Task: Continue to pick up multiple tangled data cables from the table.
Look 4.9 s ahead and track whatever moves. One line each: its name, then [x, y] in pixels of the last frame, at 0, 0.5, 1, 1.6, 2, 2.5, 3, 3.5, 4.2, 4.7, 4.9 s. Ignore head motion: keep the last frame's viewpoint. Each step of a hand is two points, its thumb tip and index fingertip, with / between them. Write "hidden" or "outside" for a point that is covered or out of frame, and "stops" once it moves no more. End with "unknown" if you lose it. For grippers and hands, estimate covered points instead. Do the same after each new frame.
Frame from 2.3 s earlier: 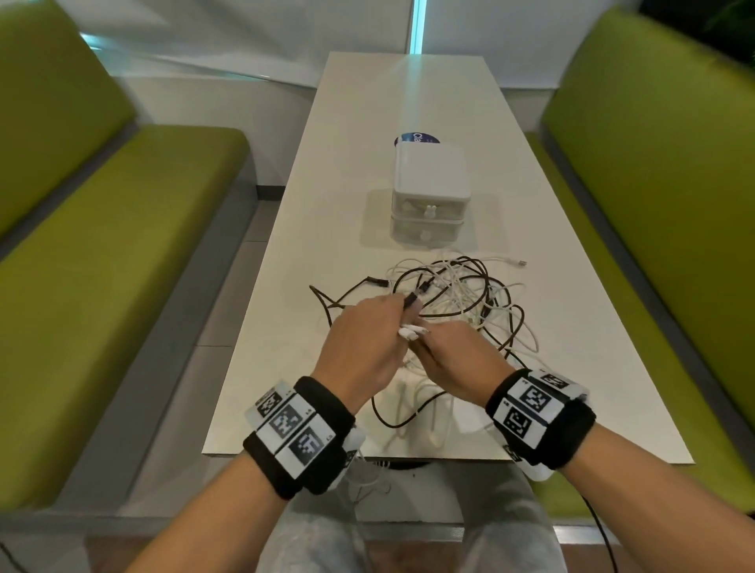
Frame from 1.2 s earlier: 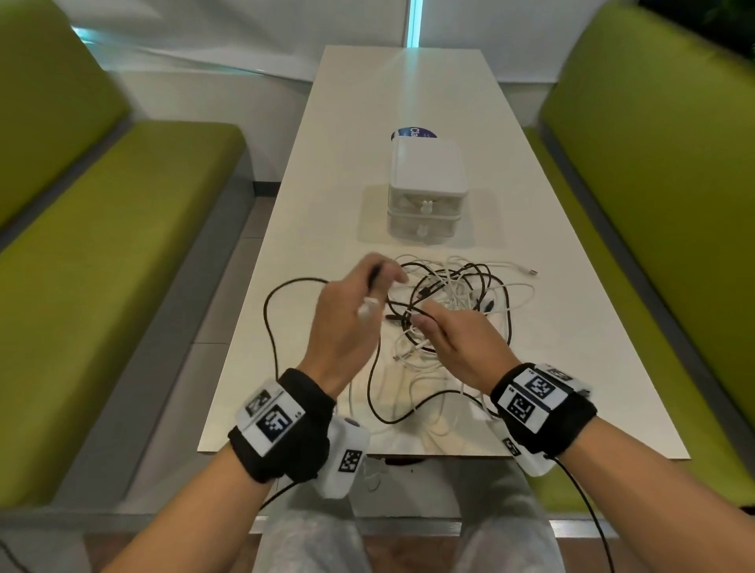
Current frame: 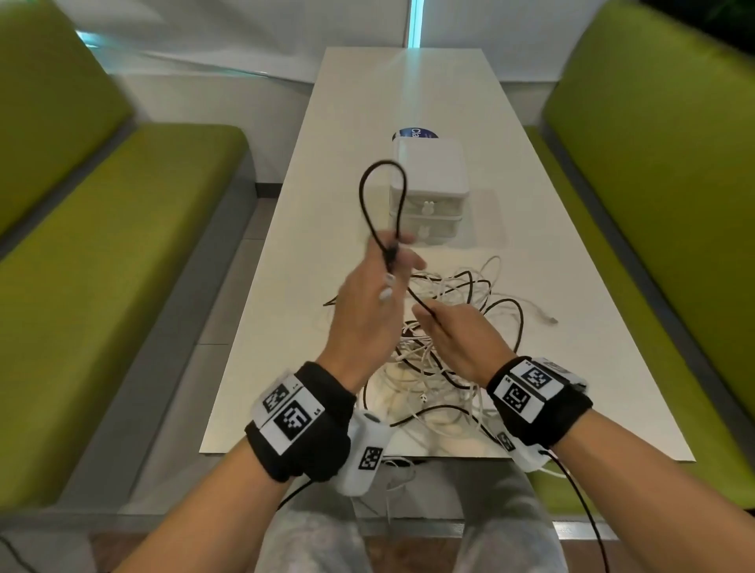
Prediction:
bunch of black and white data cables: [389, 262] [379, 283] [340, 267] [309, 256] [322, 269] [338, 276] [357, 292] [355, 300] [338, 292] [332, 298] [357, 319]
tangled pile of black and white cables: [448, 325] [446, 326] [433, 320] [438, 315] stops
left hand: [410, 247]/[420, 245] [395, 262]/[415, 282] [353, 238]/[373, 263] [324, 221]/[358, 240] [339, 245]/[372, 267] [355, 259]/[389, 284] [372, 274]/[384, 330] [374, 270]/[391, 327] [361, 267]/[384, 332] [361, 267]/[384, 334] [384, 290]/[403, 350]
right hand: [413, 306]/[427, 328] [413, 303]/[417, 312] [412, 274]/[432, 298] [393, 338]/[420, 348] [395, 374]/[416, 384] [389, 406]/[398, 416] [400, 396]/[413, 399] [403, 369]/[411, 379] [385, 327]/[371, 328] [407, 372]/[398, 378] [404, 379]/[416, 389]

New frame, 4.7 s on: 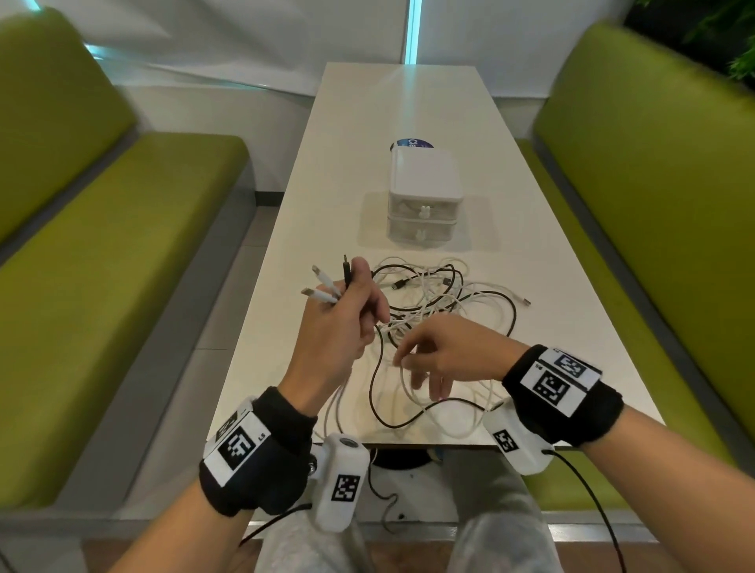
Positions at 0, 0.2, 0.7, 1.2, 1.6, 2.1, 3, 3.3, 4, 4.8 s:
bunch of black and white data cables: [339, 287] [360, 308] [369, 309] [370, 311] [365, 314] [379, 321] [371, 325] [373, 325] [373, 326] [397, 339]
tangled pile of black and white cables: [436, 301] [436, 301] [436, 301] [436, 301] [428, 296] [431, 305] [426, 304] [427, 304] [427, 305] [427, 289]
left hand: [366, 258]/[386, 320] [386, 281]/[403, 338] [391, 287]/[407, 340] [390, 287]/[406, 341] [385, 290]/[401, 339] [396, 301]/[411, 349] [391, 304]/[404, 353] [395, 304]/[408, 355] [395, 305]/[407, 355] [413, 322]/[420, 324]
right hand: [407, 361]/[397, 368] [403, 370]/[414, 379] [436, 363]/[426, 358] [423, 343]/[403, 306] [429, 325]/[414, 303] [455, 347]/[447, 352] [445, 356]/[439, 357] [445, 356]/[433, 355] [450, 343]/[454, 348] [425, 325]/[404, 319]

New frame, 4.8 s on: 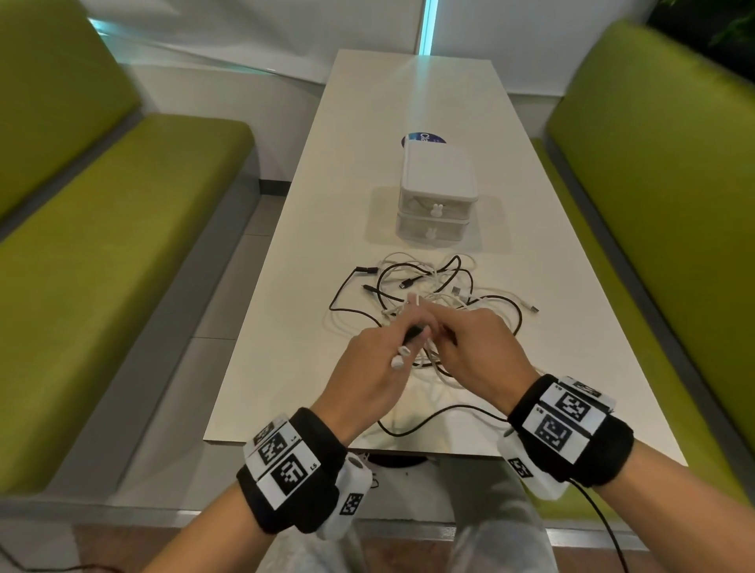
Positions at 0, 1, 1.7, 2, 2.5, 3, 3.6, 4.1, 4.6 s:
bunch of black and white data cables: [406, 344] [390, 330] [377, 335] [358, 325] [360, 311] [407, 341] [335, 282] [381, 323] [417, 348]
tangled pile of black and white cables: [439, 295] [439, 295] [439, 295] [439, 295] [439, 295] [439, 295] [449, 303] [451, 300] [460, 300]
left hand: [425, 327]/[431, 330] [442, 319]/[438, 298] [410, 308]/[437, 338] [376, 292]/[435, 316] [395, 279]/[407, 356] [418, 342]/[423, 366] [377, 251]/[407, 278] [390, 289]/[418, 263] [407, 333]/[414, 325]
right hand: [435, 330]/[413, 323] [426, 334]/[397, 319] [404, 338]/[395, 300] [396, 346]/[401, 305] [410, 369]/[433, 391] [411, 371]/[417, 374] [421, 326]/[439, 336] [420, 319]/[433, 341] [426, 346]/[419, 350]

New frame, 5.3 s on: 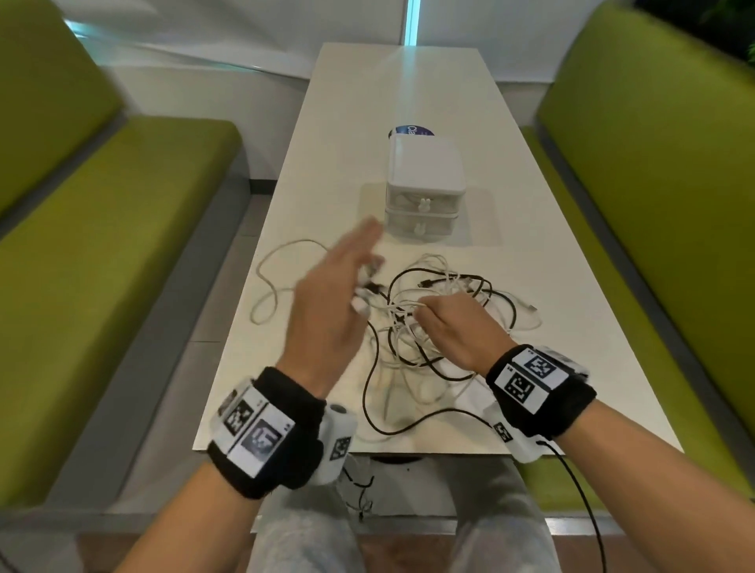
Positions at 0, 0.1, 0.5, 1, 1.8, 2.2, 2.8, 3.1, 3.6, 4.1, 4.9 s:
bunch of black and white data cables: [367, 295] [406, 325] [336, 279] [411, 325] [342, 285] [344, 307] [271, 288] [257, 280] [252, 276] [260, 280] [262, 291]
tangled pile of black and white cables: [439, 302] [446, 299] [448, 310] [458, 299] [445, 306] stops
left hand: [346, 282]/[380, 223] [387, 320]/[430, 274] [348, 263]/[373, 270] [386, 318]/[414, 278] [357, 270]/[389, 264] [373, 293]/[399, 297] [296, 247]/[337, 272] [287, 241]/[324, 270] [287, 237]/[322, 270] [295, 239]/[331, 273] [290, 262]/[324, 297]
right hand: [418, 306]/[435, 332] [416, 307]/[425, 331] [423, 307]/[440, 329] [407, 323]/[398, 323] [408, 335]/[414, 369] [449, 485]/[401, 428] [327, 389]/[332, 332] [311, 386]/[315, 377] [318, 377]/[316, 390] [421, 397]/[426, 408] [316, 285]/[338, 293]

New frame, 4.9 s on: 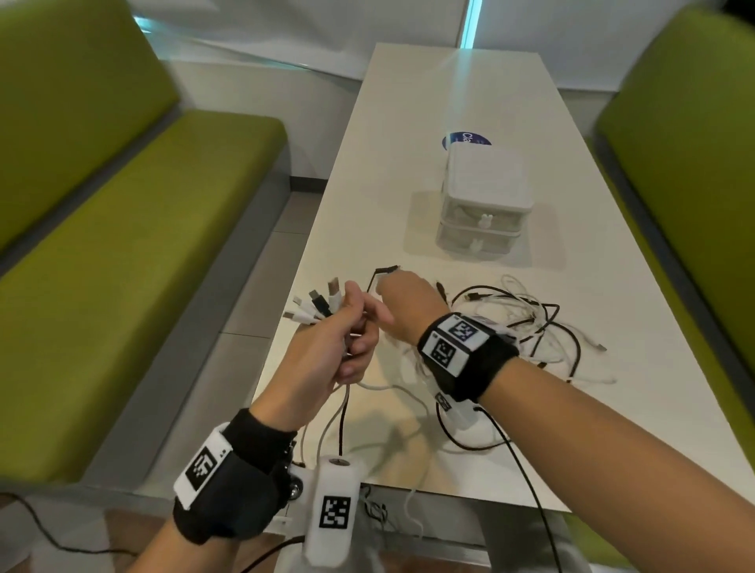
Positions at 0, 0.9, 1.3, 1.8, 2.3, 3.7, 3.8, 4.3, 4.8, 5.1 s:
bunch of black and white data cables: [324, 312] [352, 326] [367, 330] [381, 329] [420, 357] [416, 355] [344, 318] [441, 373] [348, 320] [446, 375]
left hand: [356, 282]/[389, 323] [385, 289]/[427, 313] [393, 295]/[451, 325] [425, 298]/[461, 351] [460, 341]/[445, 394] [446, 340]/[442, 380] [372, 289]/[387, 327] [458, 370]/[471, 357] [377, 288]/[402, 297] [451, 373]/[477, 379]
right hand: [367, 300]/[390, 311] [427, 370]/[406, 369] [438, 367]/[412, 369] [448, 386]/[485, 404] [445, 386]/[439, 388] [462, 365]/[489, 405] [475, 367]/[512, 407] [462, 363]/[489, 411] [481, 356]/[521, 395] [471, 362]/[487, 405]

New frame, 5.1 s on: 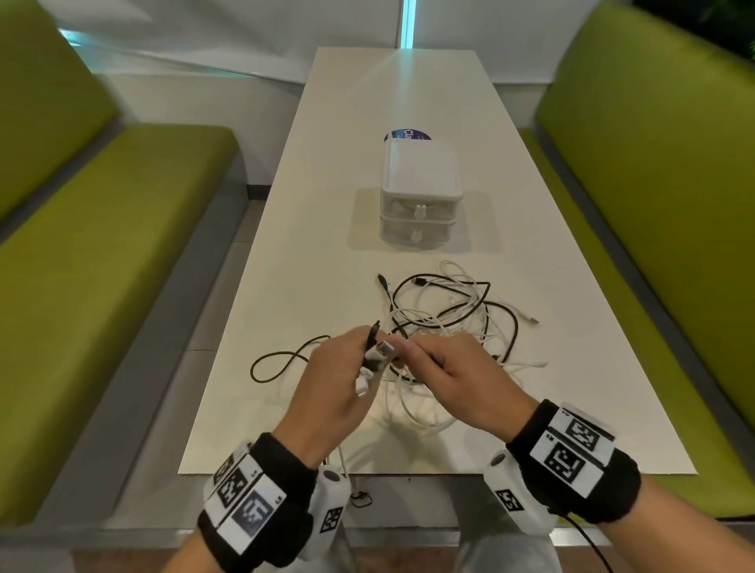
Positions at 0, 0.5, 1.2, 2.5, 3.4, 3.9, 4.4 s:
bunch of black and white data cables: [374, 358] [241, 306] [393, 397] [338, 388] [372, 327] [333, 305] [353, 337]
tangled pile of black and white cables: [444, 321] [443, 338] [455, 324] [480, 367] stops
left hand: [382, 356]/[403, 358] [260, 258]/[284, 296] [391, 382]/[441, 317] [401, 397]/[396, 434] [422, 301]/[445, 361] [380, 269]/[428, 341] [404, 309]/[439, 377]
right hand: [393, 343]/[411, 381] [416, 335]/[420, 367] [405, 351]/[415, 362] [423, 500]/[419, 484] [343, 443]/[347, 425] [391, 397]/[415, 409] [410, 493]/[429, 519]

